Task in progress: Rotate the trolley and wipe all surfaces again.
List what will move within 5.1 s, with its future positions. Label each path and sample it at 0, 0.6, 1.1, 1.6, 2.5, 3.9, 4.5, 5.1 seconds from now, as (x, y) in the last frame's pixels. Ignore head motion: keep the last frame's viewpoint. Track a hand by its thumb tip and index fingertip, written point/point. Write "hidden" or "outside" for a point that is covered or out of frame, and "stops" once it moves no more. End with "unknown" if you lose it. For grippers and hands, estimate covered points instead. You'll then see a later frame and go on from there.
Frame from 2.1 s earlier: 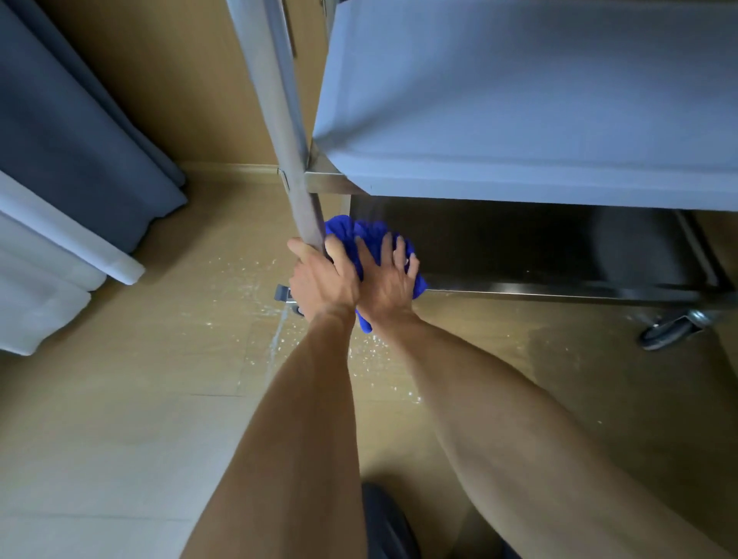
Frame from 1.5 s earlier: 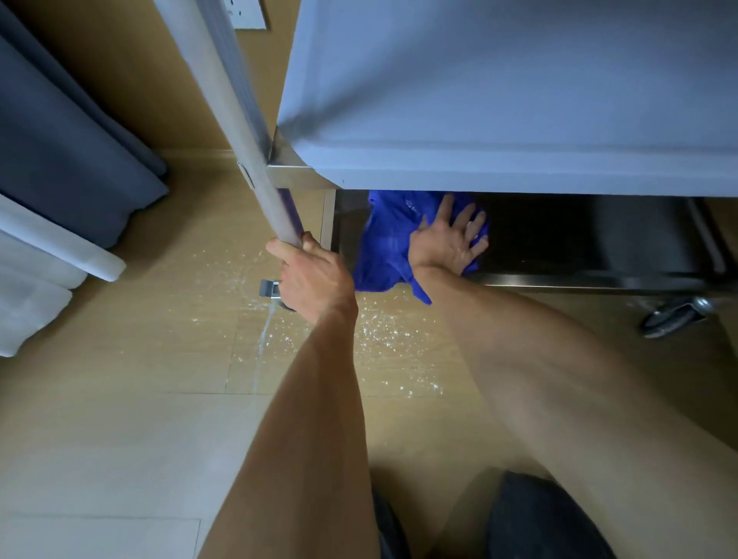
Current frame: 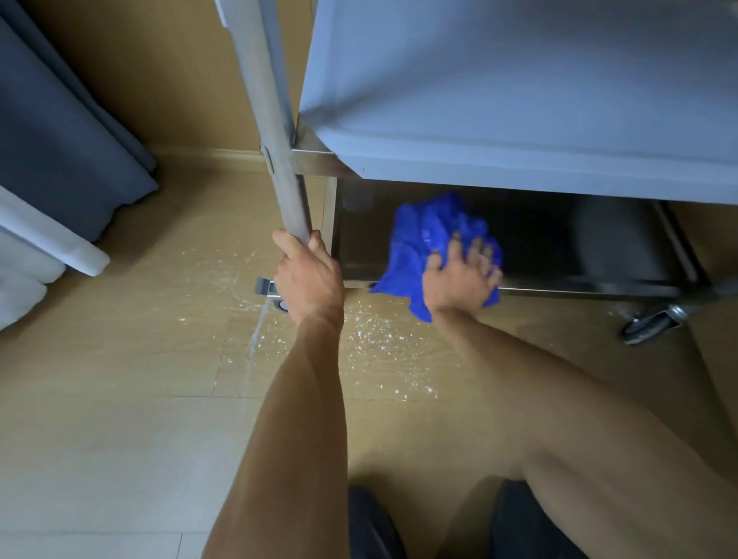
blue cleaning cloth: (436, 251) (364, 217) (359, 220) (358, 250) (452, 235) hidden (464, 259) (650, 267)
right hand: (440, 254)/(458, 238) (374, 199)/(387, 181) (371, 205)/(380, 190) (360, 273)/(365, 244) (457, 215)/(470, 200) unknown

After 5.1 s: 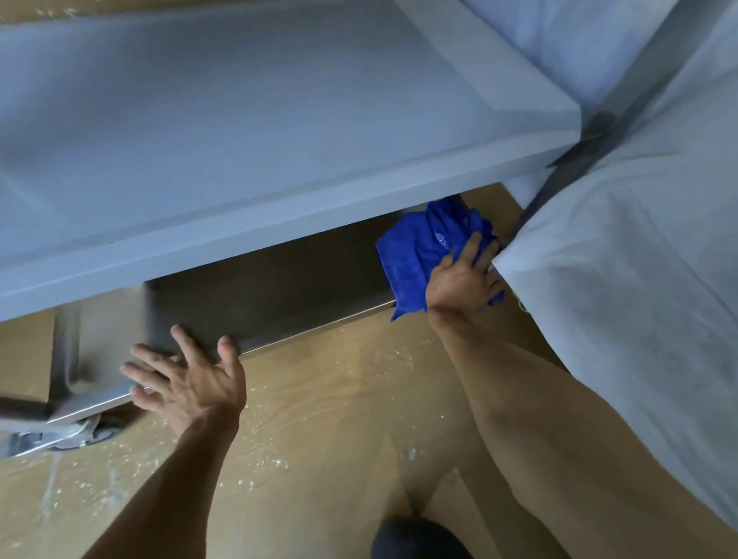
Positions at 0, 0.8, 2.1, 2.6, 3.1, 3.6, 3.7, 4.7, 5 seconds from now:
blue cleaning cloth: (436, 254) (262, 294) (443, 249) (322, 297) (388, 268) (160, 349) (164, 349) (84, 370) (129, 371)
left hand: (225, 341)/(180, 337) (223, 343)/(179, 337) (255, 293)/(219, 279) (245, 307)/(214, 289) (129, 362)/(103, 361) (84, 421)/(77, 407) (38, 437)/(12, 458) outside outside
right hand: (447, 262)/(469, 248) (254, 278)/(263, 246) (450, 252)/(484, 226) (329, 312)/(346, 270) (379, 265)/(401, 234) (151, 350)/(158, 302) (162, 346)/(165, 301) (44, 412)/(55, 357) (145, 396)/(132, 348)

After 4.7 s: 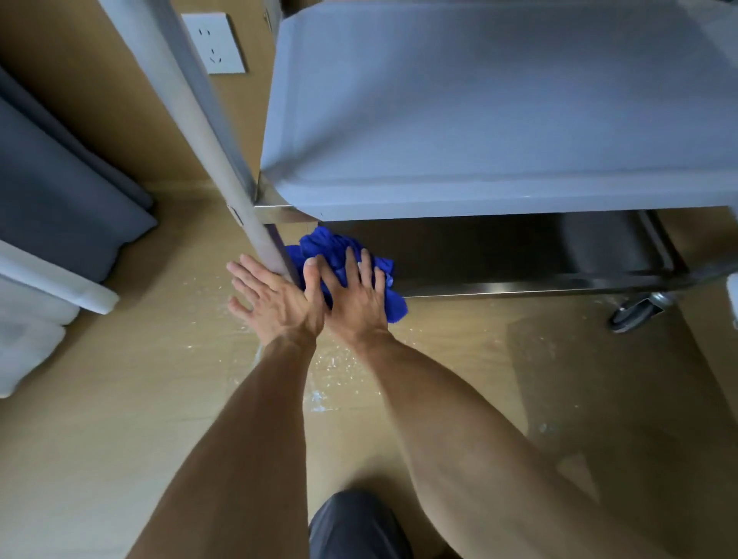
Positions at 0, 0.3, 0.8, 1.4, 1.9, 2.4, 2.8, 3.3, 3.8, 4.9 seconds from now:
blue cleaning cloth: (341, 271) (367, 281) (545, 271) (346, 270) (482, 279) (654, 256) (506, 279) (533, 402) (532, 427) (506, 364)
left hand: (307, 261)/(239, 262) (303, 260)/(239, 266) (317, 266)/(251, 277) (301, 271)/(248, 270) (331, 290)/(280, 287) (494, 263)/(471, 230) (479, 271)/(462, 263) (528, 359)/(527, 377) (490, 351)/(516, 373) (456, 282)/(501, 298)
right hand: (315, 292)/(324, 256) (372, 304)/(374, 265) (544, 271)/(570, 254) (328, 303)/(338, 258) (474, 296)/(499, 259) (655, 277)/(694, 273) (511, 301)/(510, 282) (543, 357)/(522, 363) (571, 368)/(531, 378) (513, 340)/(486, 352)

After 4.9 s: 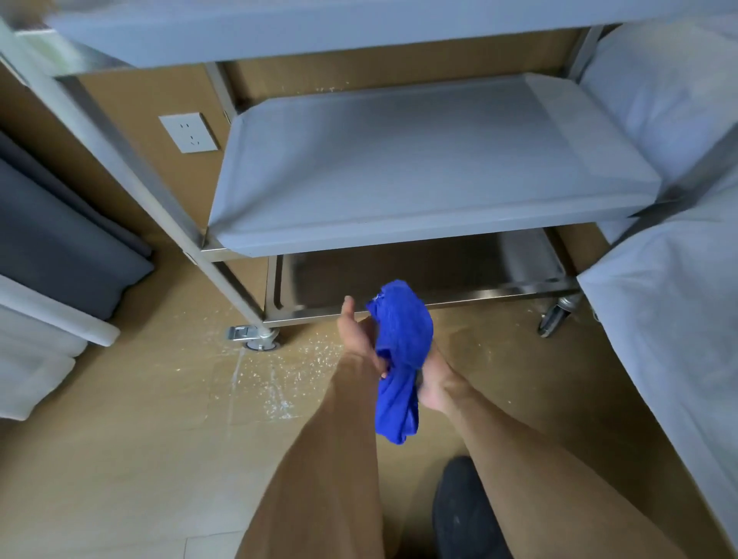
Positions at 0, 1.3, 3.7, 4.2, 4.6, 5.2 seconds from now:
blue cleaning cloth: (400, 355) (395, 374) (446, 480) (484, 331) (541, 268) (443, 278)
left hand: (359, 295)/(396, 306) (339, 303)/(334, 325) (397, 400)/(401, 416) (408, 323)/(405, 328) (423, 264)/(418, 253) (278, 324)/(256, 335)
right hand: (407, 337)/(383, 346) (450, 294)/(451, 305) (472, 480)/(446, 502) (494, 317)/(485, 316) (524, 256)/(553, 253) (422, 281)/(442, 266)

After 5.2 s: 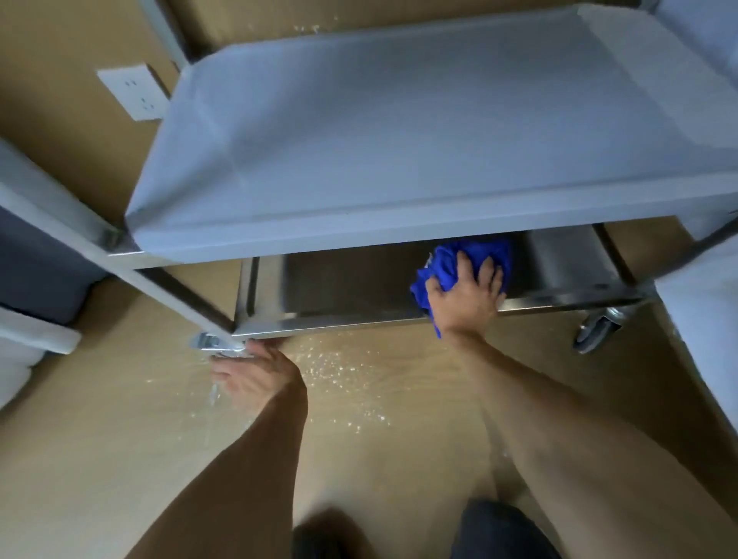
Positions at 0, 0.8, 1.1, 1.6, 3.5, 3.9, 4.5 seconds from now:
blue cleaning cloth: (461, 277) (284, 280) (294, 312) (543, 296) hidden hidden (575, 274)
left hand: (248, 339)/(222, 353) (200, 300)/(200, 310) (198, 296)/(194, 310) (230, 330)/(226, 328) unknown
right hand: (434, 281)/(460, 261) (268, 264)/(283, 255) (274, 343)/(286, 312) (520, 292)/(543, 286) unknown

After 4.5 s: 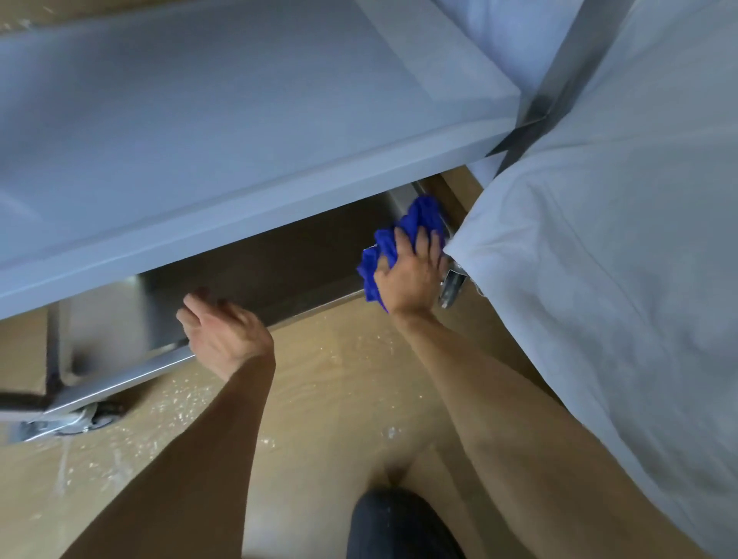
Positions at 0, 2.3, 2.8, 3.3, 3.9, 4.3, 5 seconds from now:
blue cleaning cloth: (404, 251) (428, 280) (404, 287) (258, 338) (218, 334) (133, 360) (322, 297)
right hand: (386, 261)/(402, 237) (439, 260)/(463, 258) (410, 267)/(433, 268) (228, 352)/(242, 321) (221, 368)/(200, 330) (120, 393)/(102, 366) (312, 345)/(308, 298)

